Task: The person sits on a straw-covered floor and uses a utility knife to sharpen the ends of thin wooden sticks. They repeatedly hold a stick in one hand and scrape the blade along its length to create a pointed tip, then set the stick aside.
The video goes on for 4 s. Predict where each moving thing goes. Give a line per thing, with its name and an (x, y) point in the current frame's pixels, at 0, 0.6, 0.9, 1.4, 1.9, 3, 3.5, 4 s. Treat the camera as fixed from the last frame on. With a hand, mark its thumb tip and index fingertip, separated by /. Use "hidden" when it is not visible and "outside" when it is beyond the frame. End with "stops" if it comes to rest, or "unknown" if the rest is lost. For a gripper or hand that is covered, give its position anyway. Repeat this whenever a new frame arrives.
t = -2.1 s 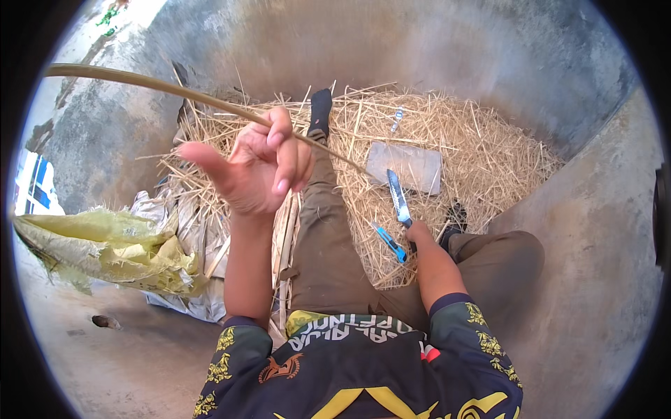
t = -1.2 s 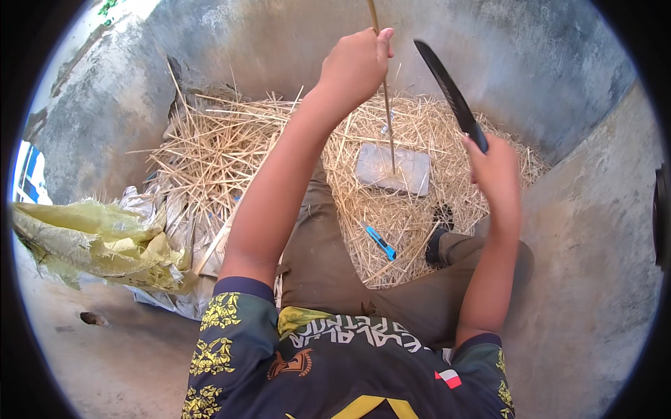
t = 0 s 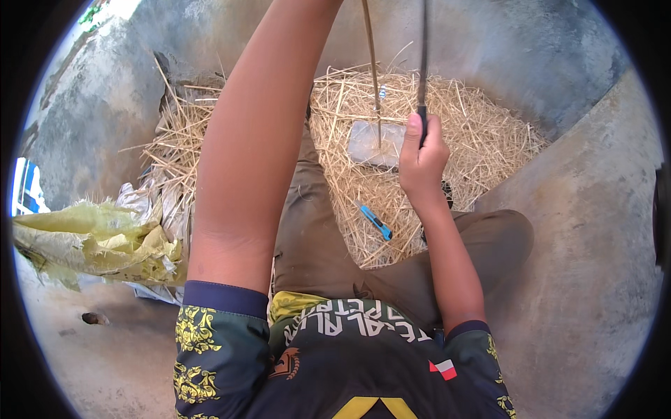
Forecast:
long thin bamboo stick: (372, 58) (371, 60) (375, 49) (362, 50) (351, 54) hidden (342, 44) (341, 44)
large black knife: (423, 84) (390, 112) (450, 66) (384, 115) (435, 64) (406, 70) (378, 119) (424, 56)
right hand: (413, 116)/(411, 126) (399, 122)/(397, 144) (440, 103)/(433, 121) (385, 132)/(391, 149) (420, 106)/(415, 125) (401, 108)/(396, 130) (378, 140)/(383, 155) (416, 88)/(409, 108)

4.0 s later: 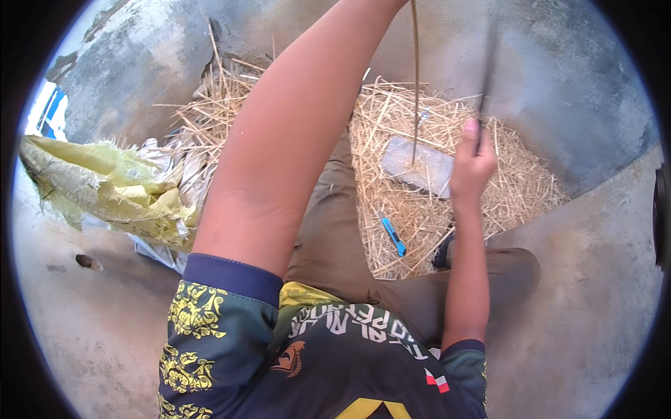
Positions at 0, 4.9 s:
large black knife: (484, 94) (424, 200)
right hand: (471, 122)/(459, 138) (416, 205)/(418, 218)

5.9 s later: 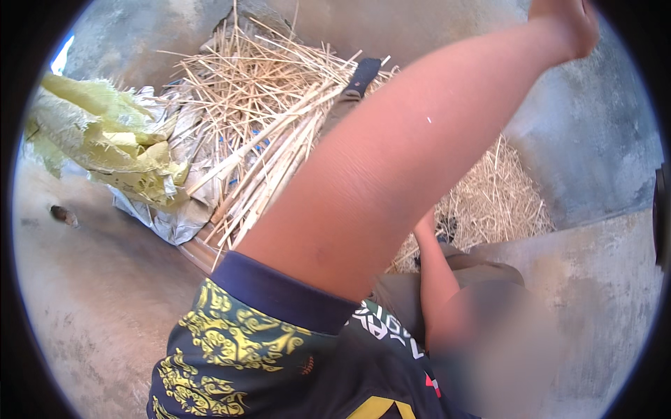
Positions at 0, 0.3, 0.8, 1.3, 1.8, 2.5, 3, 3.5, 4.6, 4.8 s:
long thin bamboo stick: hidden hidden hidden hidden hidden (445, 107) (447, 109) (428, 124) (448, 80) (434, 105)
large black knife: (475, 148) (471, 150) (465, 154) (450, 177) (421, 171) (501, 124) (426, 165) (430, 141) (465, 124) (424, 140)
right hand: (413, 191)/(415, 203) (404, 191)/(402, 206) (468, 159)/(453, 169) (418, 186)/(411, 198) (435, 174)/(428, 187) (479, 156)/(470, 175) (416, 171)/(416, 186) (421, 160)/(420, 181) (448, 154)/(440, 175) (421, 163)/(415, 182)

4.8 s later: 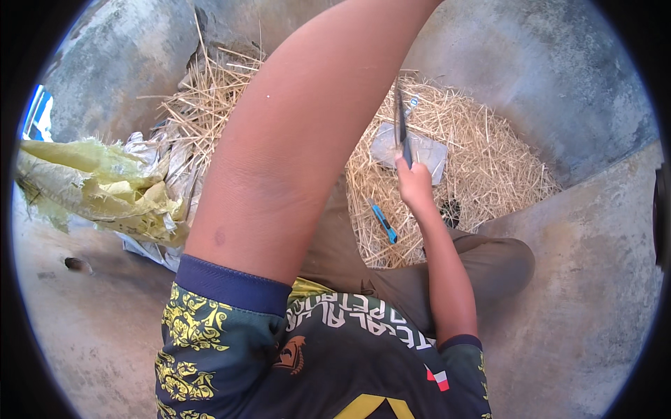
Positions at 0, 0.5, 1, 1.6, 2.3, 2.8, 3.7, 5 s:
long thin bamboo stick: (396, 94) (399, 108) (435, 59) (416, 50) (418, 44) (388, 28) (398, 29) (428, 31)
large black knife: (403, 131) (405, 134) (418, 173) (409, 189) stops
blue utility knife: (384, 223) (384, 223) (384, 223) (386, 205) (429, 139) (409, 138) (412, 128) (449, 106)
right hand: (406, 154)/(404, 174) (394, 155)/(398, 173) (390, 213)/(399, 211) (374, 218)/(377, 216) (407, 131)/(398, 144) (388, 135)/(382, 149) (385, 132)/(378, 142) (406, 101)/(386, 119)

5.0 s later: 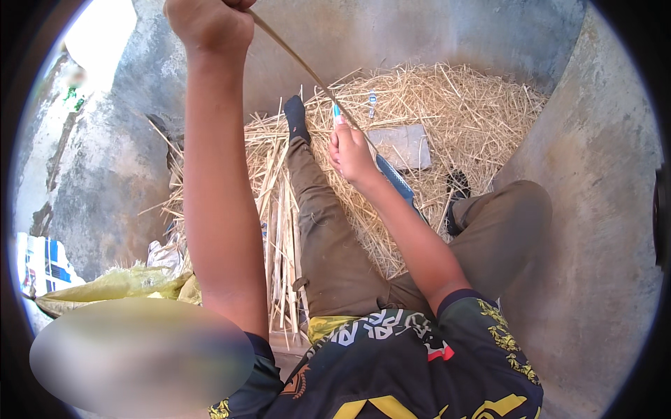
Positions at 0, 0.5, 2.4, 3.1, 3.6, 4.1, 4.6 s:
long thin bamboo stick: (294, 54) (294, 56) hidden (281, 71) (278, 88) (269, 89) (297, 53)
blue utility knife: (338, 118) (348, 121) (329, 117) (326, 126) (314, 127) (329, 142) (345, 129)
right hand: (340, 115)/(333, 142) (347, 120)/(343, 142) (334, 121)/(332, 147) (334, 127)/(332, 151) (319, 131)/(317, 159) (329, 139)/(331, 165) (343, 132)/(340, 148)

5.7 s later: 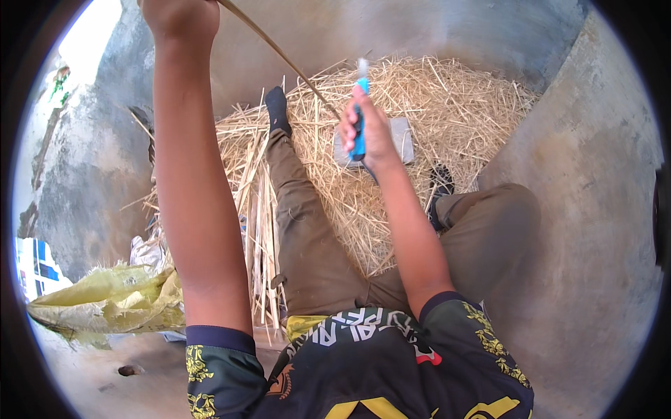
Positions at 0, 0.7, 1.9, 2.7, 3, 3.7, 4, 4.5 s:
long thin bamboo stick: (275, 48) (267, 85) (259, 83) (258, 81) (265, 79) (278, 63) (275, 67) (286, 67)
large black knife: (371, 174) (378, 176) (351, 162) (325, 134) (347, 119) (349, 123) (338, 129) (361, 154)
blue utility knife: (361, 117) (398, 197) (359, 183) (358, 163) (370, 166) (380, 154) (369, 154) (381, 160)
right hand: (359, 94)/(353, 121) (394, 210)/(406, 206) (340, 171)/(344, 192) (348, 148)/(339, 171) (343, 149)/(342, 171) (361, 137)/(359, 164) (357, 140)/(356, 167) (357, 146)/(358, 171)

